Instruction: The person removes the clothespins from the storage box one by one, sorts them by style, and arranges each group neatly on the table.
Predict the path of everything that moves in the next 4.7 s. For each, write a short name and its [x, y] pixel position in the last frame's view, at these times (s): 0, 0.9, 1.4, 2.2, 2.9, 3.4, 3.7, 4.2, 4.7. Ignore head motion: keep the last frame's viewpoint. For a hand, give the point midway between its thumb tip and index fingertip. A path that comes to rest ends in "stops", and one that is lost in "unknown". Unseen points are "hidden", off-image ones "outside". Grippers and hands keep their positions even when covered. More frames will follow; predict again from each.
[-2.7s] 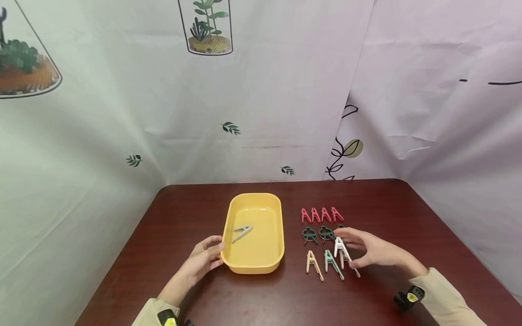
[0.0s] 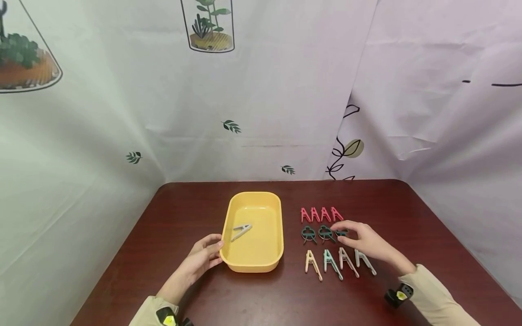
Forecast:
right hand: [333, 236] [311, 227] [299, 223] [279, 221] [253, 231] [242, 236] [240, 236] [239, 240] [238, 242]

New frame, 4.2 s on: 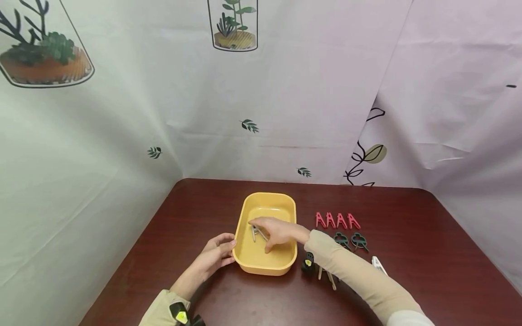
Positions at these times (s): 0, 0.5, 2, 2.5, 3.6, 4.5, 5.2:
light gray clothespin: [257, 233] [256, 236] [263, 233] [279, 236] [322, 235] [357, 243] [379, 244]
right hand: [252, 240] [251, 242] [256, 239] [273, 242] [319, 241] [355, 249] [377, 249]

